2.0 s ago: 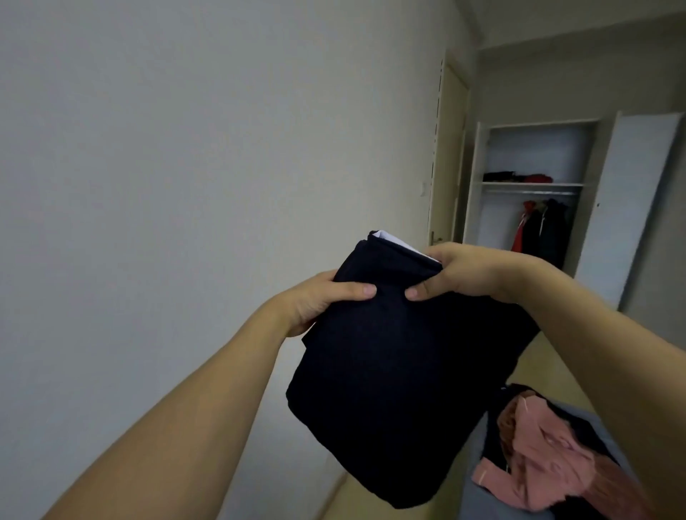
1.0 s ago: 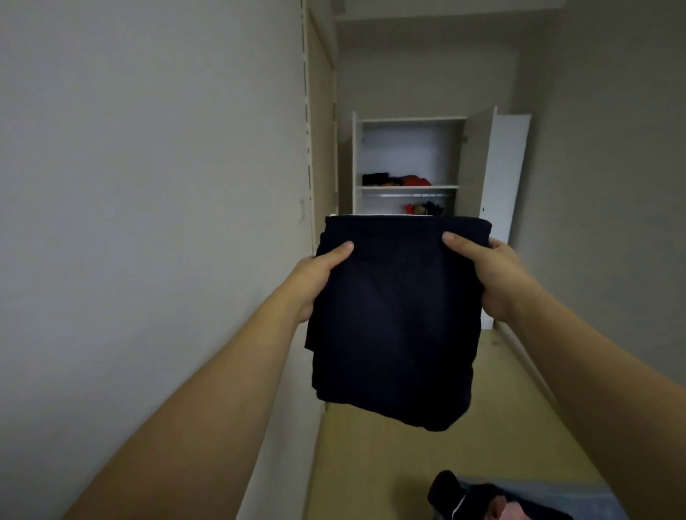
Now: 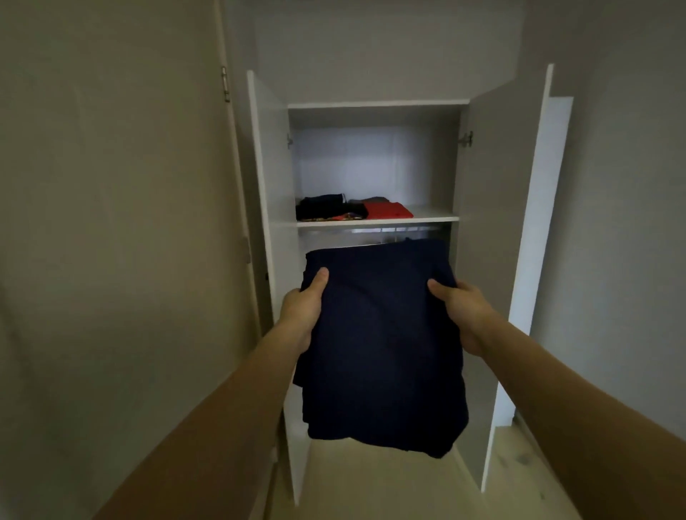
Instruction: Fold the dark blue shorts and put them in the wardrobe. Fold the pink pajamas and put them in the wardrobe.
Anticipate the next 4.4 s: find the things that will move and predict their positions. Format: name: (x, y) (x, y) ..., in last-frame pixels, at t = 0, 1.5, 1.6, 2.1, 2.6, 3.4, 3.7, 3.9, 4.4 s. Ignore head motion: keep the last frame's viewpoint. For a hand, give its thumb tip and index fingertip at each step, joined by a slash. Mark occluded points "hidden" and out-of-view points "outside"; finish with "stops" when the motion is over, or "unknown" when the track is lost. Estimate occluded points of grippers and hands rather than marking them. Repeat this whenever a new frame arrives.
dark blue shorts: (383, 345) (379, 177) (373, 185) (373, 202) (375, 200) (369, 188) (369, 188) hidden hidden
left hand: (330, 264)/(327, 286) (365, 175)/(366, 179) (364, 186)/(364, 190) (365, 191)/(362, 192) (365, 197)/(358, 198) (439, 191)/(441, 182) (488, 210)/(493, 198) (532, 248)/(542, 235) outside
right hand: (429, 278)/(426, 278) (384, 165)/(383, 165) (377, 173)/(376, 172) (376, 199)/(378, 198) (377, 195)/(383, 191) (453, 201)/(464, 190) (506, 225)/(524, 210) (555, 268)/(580, 253) outside

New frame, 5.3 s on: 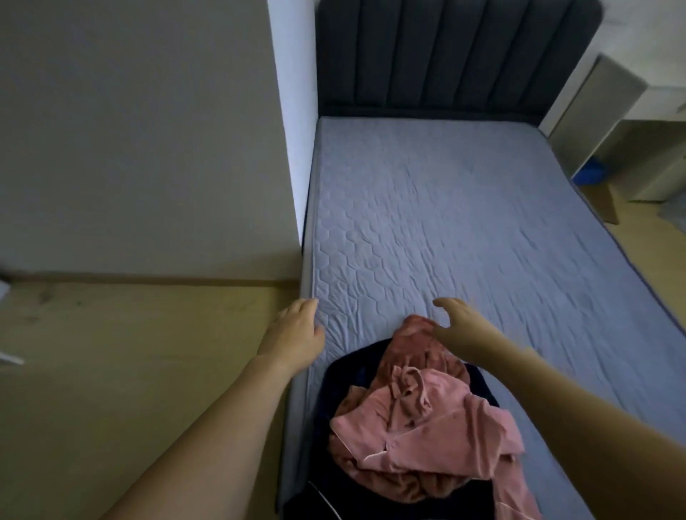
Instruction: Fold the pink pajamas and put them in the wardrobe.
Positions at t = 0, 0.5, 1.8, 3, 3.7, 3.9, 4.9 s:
pink pajama shirt with white piping: (434, 429) (431, 423) outside outside outside outside (659, 345)
left hand: (319, 321)/(314, 298) (389, 414)/(380, 399) outside outside outside outside (618, 307)/(600, 309)
right hand: (433, 327)/(436, 302) (421, 385)/(422, 379) outside outside outside outside (610, 274)/(596, 272)

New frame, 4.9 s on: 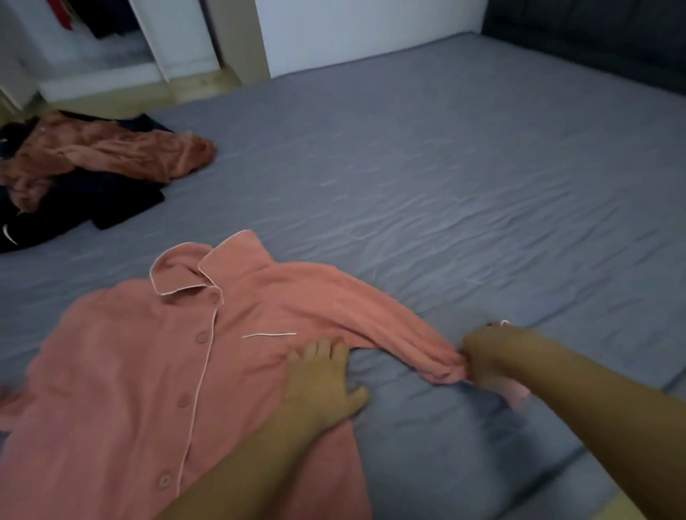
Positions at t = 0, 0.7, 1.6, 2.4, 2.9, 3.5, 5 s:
pink pajama shirt with white piping: (193, 397) (255, 367) (277, 358) (225, 428) (164, 424) (119, 433) (59, 450)
left hand: (363, 390)/(342, 358) (407, 300)/(406, 296) (497, 321)/(469, 275) (201, 381)/(195, 346) outside outside outside
right hand: (475, 376)/(468, 357) (524, 352)/(527, 355) (580, 283)/(573, 282) (241, 358)/(257, 320) (8, 376)/(30, 344) (56, 323)/(68, 292) outside

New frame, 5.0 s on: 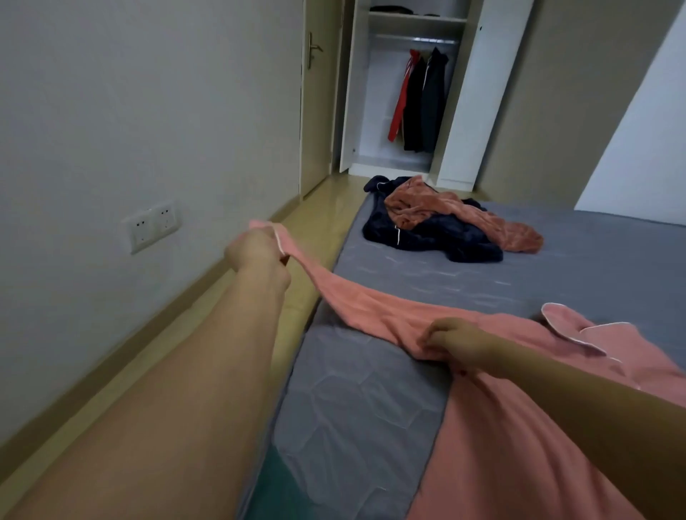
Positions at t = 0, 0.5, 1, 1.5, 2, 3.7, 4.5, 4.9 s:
pink pajama shirt with white piping: (547, 423) (619, 479) (596, 477) (606, 478) (584, 486) (580, 449) (591, 450) (625, 473)
left hand: (276, 236)/(270, 229) (520, 287)/(529, 287) (499, 334)/(491, 326) (510, 367)/(483, 334) (467, 333)/(455, 356) (550, 287)/(541, 286) outside outside
right hand: (427, 341)/(424, 346) outside/(630, 367) outside outside (603, 408)/(619, 375) (651, 340)/(649, 344) outside outside

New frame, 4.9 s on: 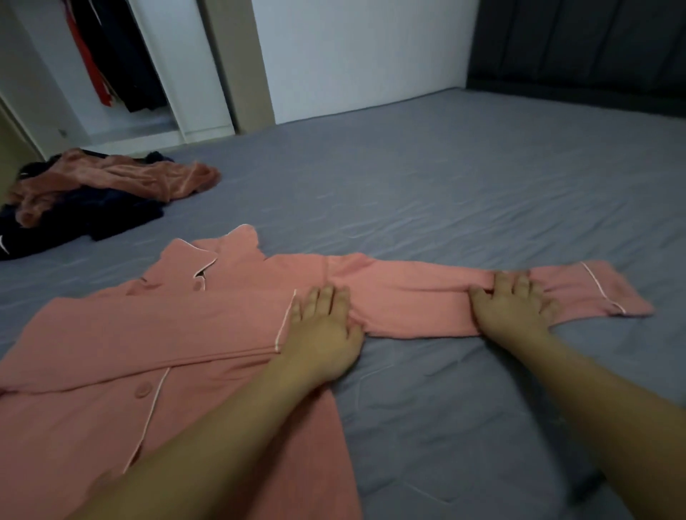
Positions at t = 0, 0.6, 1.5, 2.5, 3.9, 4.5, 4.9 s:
pink pajama shirt with white piping: (177, 391) (282, 333) (146, 423) (189, 416) (188, 402) (200, 392) (190, 395)
left hand: (358, 321)/(342, 284) (531, 312)/(518, 291) (55, 339)/(59, 334) (241, 363)/(247, 321) (171, 325)/(169, 299) (117, 306)/(123, 297) (105, 317)/(104, 317)
right hand: (476, 288)/(501, 274) (595, 266)/(594, 272) (158, 228)/(158, 251) (342, 336)/(336, 301) (213, 319)/(243, 286) (231, 301)/(259, 270) (197, 334)/(208, 304)

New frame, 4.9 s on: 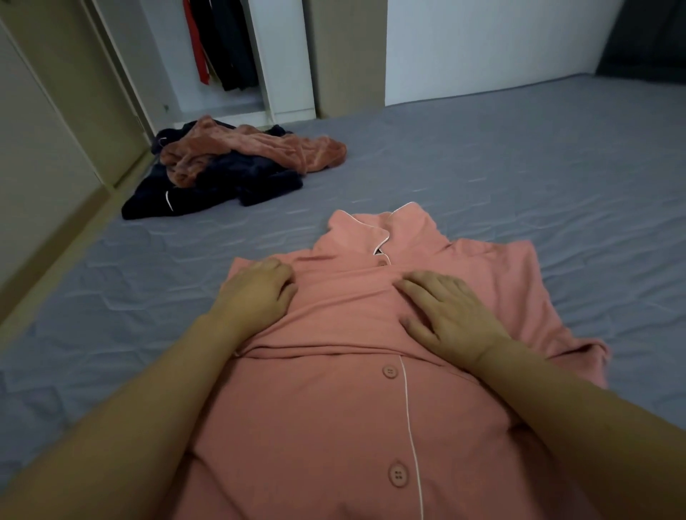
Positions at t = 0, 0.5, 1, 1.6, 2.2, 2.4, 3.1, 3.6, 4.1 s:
pink pajama shirt with white piping: (386, 381) (385, 379) (384, 367) (388, 372) (387, 377) (389, 374) (388, 380) (390, 456) outside
left hand: (293, 284)/(287, 283) (299, 269)/(293, 256) (339, 238)/(319, 224) (311, 287)/(323, 283) (282, 265)/(278, 261) (253, 268)/(252, 260) (308, 275)/(303, 257) (454, 405)/(440, 345) outside
right hand: (402, 315)/(400, 283) (402, 317)/(397, 273) (408, 238)/(430, 216) (464, 268)/(435, 260) (398, 266)/(397, 248) (433, 265)/(433, 247) (444, 268)/(436, 247) (535, 356)/(548, 303) outside

